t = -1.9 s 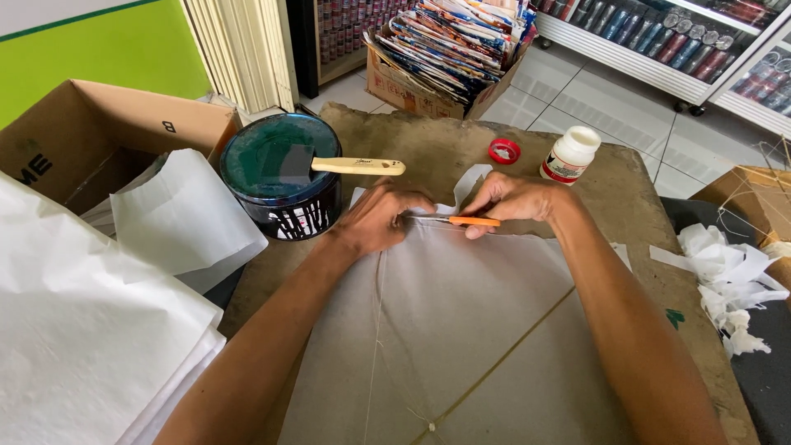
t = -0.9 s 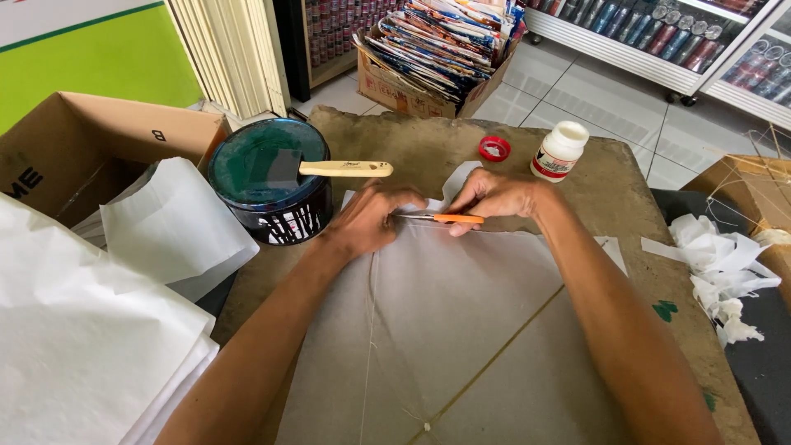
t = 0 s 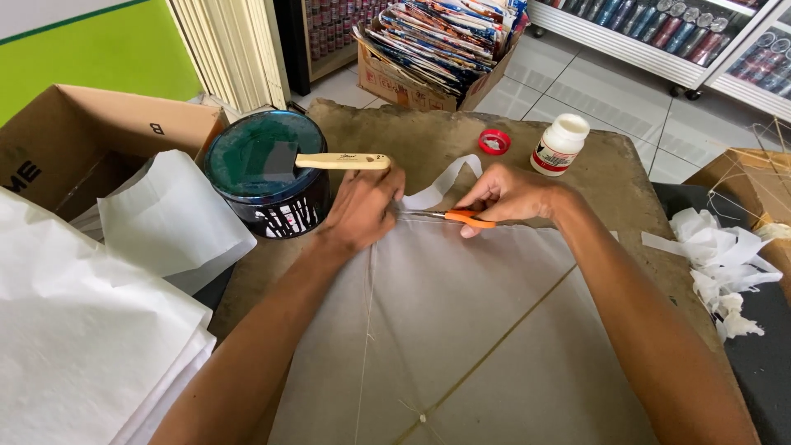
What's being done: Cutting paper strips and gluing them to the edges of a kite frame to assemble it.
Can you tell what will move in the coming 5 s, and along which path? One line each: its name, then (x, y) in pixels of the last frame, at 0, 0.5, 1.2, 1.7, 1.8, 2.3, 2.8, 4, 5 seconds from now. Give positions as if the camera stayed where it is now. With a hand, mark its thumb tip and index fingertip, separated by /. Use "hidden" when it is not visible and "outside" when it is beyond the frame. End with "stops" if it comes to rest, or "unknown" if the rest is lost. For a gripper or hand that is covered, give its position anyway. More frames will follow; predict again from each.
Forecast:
orange-handled scissors: (455, 215) (499, 202) (461, 190) (458, 186) (456, 187) (455, 189) (455, 187) (444, 181) (442, 187)
white paper kite with bamboo frame: (447, 341) (455, 346) (459, 353) stops
long white paper strip: (445, 182) (449, 171) (430, 191) (430, 191) (430, 191) (416, 199) (413, 198) (428, 187) (428, 187)
left hand: (383, 201)/(396, 195) (395, 208)/(404, 198) (395, 220)/(403, 176) (388, 222)/(381, 215) (386, 215)/(381, 211) (375, 220)/(382, 211) (368, 237)/(373, 227) (375, 242)/(380, 228) (377, 238)/(378, 230)
right hand: (463, 242)/(445, 215) (496, 221)/(495, 197) (438, 202)/(468, 183) (437, 198)/(465, 184) (433, 197)/(463, 184) (432, 194)/(460, 183) (430, 189)/(458, 182) (428, 194)/(443, 177) (429, 201)/(441, 185)

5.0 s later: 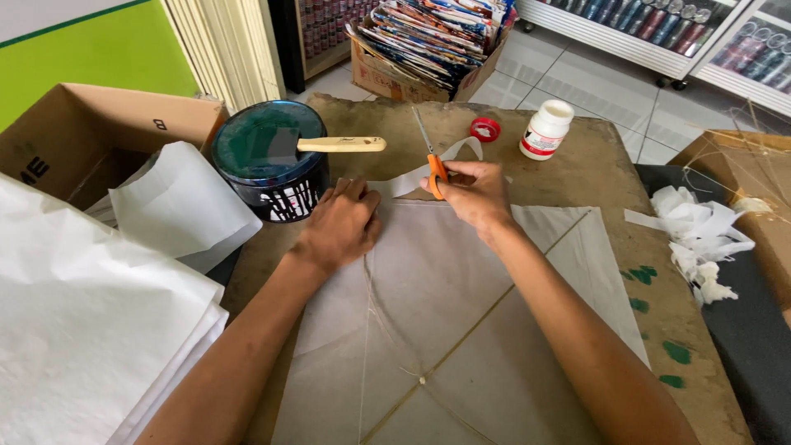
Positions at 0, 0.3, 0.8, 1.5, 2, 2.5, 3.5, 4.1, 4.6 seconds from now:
orange-handled scissors: (434, 163) (456, 148) (493, 182) (585, 217) stops
white glue bottle: (545, 130) (545, 130) (545, 130) (545, 130) (545, 130) (544, 125) (457, 165) (457, 165) (464, 162)
left hand: (375, 216)/(375, 210) (376, 219)/(373, 213) (374, 223)/(373, 212) (383, 224)/(381, 220) (396, 224)/(426, 223) (399, 225)/(427, 225) (396, 221)/(405, 222) (386, 222)/(383, 222) (382, 224)/(371, 216)
right hand: (423, 180)/(433, 165) (440, 162)/(454, 150) (491, 201)/(503, 180) (596, 246)/(600, 220) (552, 136)/(568, 137) (530, 136)/(611, 82) (449, 177)/(463, 155) (445, 177)/(462, 156) (472, 171)/(480, 139)

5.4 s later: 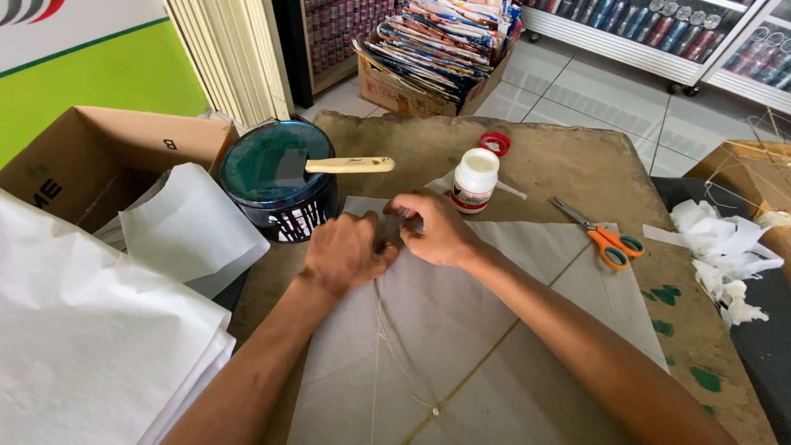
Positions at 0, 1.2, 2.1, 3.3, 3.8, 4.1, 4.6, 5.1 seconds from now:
right hand: (403, 230)/(392, 214) (401, 230)/(385, 215) (404, 229)/(367, 195) (408, 236)/(361, 215) (406, 228)/(369, 211) (407, 226)/(362, 207) (410, 231)/(360, 212) (407, 233)/(363, 214)

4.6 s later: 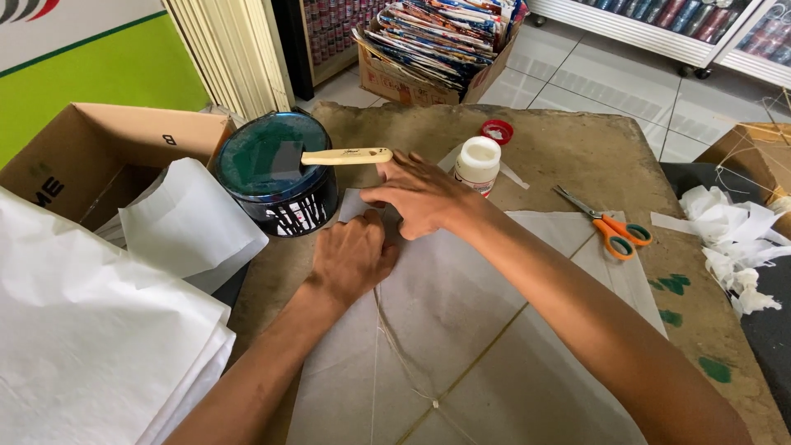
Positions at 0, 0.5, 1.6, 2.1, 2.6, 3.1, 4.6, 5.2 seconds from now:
right hand: (412, 222)/(361, 205) (409, 225)/(363, 207) (410, 228)/(362, 211) (411, 226)/(364, 206) (408, 225)/(366, 184) (416, 227)/(380, 194) (414, 227)/(374, 184) (416, 227)/(377, 173)

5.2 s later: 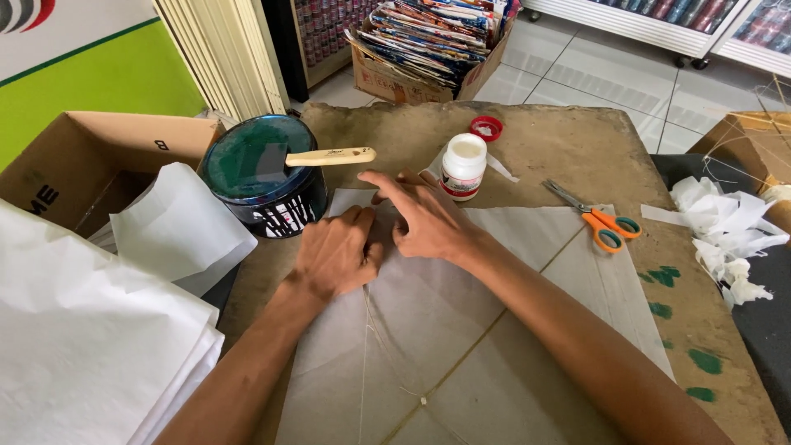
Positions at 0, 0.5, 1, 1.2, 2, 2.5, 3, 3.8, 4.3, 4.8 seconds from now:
orange-handled scissors: (595, 219) (595, 219) (595, 219) (595, 219) (595, 219) (591, 221) (594, 223) (619, 215) (586, 215) (516, 243)
white paper kite with bamboo frame: (455, 329) (455, 329) (455, 329) (455, 329) (455, 329) (455, 329) (455, 329) (462, 341) (491, 357) (489, 350)
long white paper strip: (434, 167) (434, 167) (434, 167) (434, 167) (434, 167) (434, 167) (434, 167) (434, 167) (434, 167) (431, 192)
left hand: (369, 248)/(369, 229) (367, 248)/(369, 227) (370, 252)/(371, 212) (370, 251)/(371, 214) (369, 240)/(369, 229) (376, 228)/(367, 227) (397, 235)/(387, 226) (549, 296)/(528, 290) (567, 301)/(556, 289) (401, 217)/(415, 196)
right hand: (401, 225)/(360, 172) (402, 227)/(359, 178) (401, 226)/(362, 175) (401, 226)/(362, 173) (402, 206)/(399, 183) (604, 239)/(588, 220) (598, 248)/(595, 218) (640, 241)/(619, 211) (615, 245)/(584, 208) (528, 263)/(506, 248)

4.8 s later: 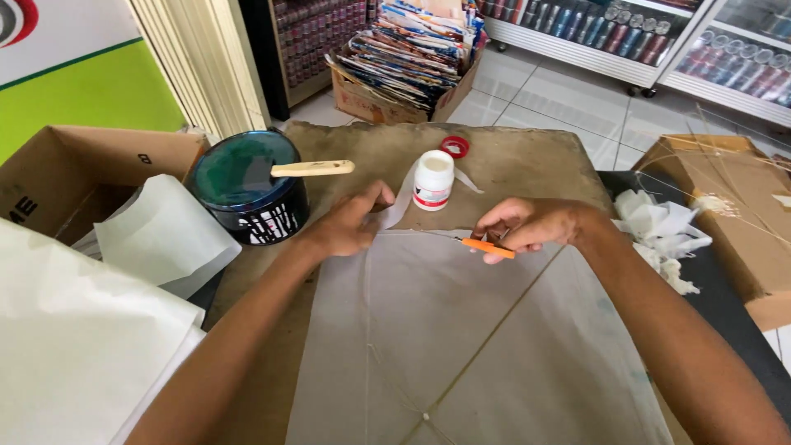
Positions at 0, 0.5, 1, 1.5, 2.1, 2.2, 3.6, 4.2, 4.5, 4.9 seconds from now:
orange-handled scissors: (478, 245) (444, 222) (445, 224) (447, 219) (431, 221) (428, 221) stops
white paper kite with bamboo frame: (460, 346) (450, 335) (447, 334) (447, 333) (443, 330) stops
long white paper strip: (402, 198) (387, 199) (382, 207) (383, 205) (387, 203) (388, 205) (392, 200) stops
left hand: (377, 224)/(390, 205) (372, 214)/(387, 220) (379, 213)/(398, 212) (367, 220)/(383, 207) (365, 223)/(400, 188) (367, 225)/(398, 207) stops
right hand: (488, 262)/(471, 250) (459, 239)/(436, 232) (466, 240)/(437, 230) (465, 236)/(445, 230) (447, 235)/(429, 230) (444, 234)/(426, 229) stops

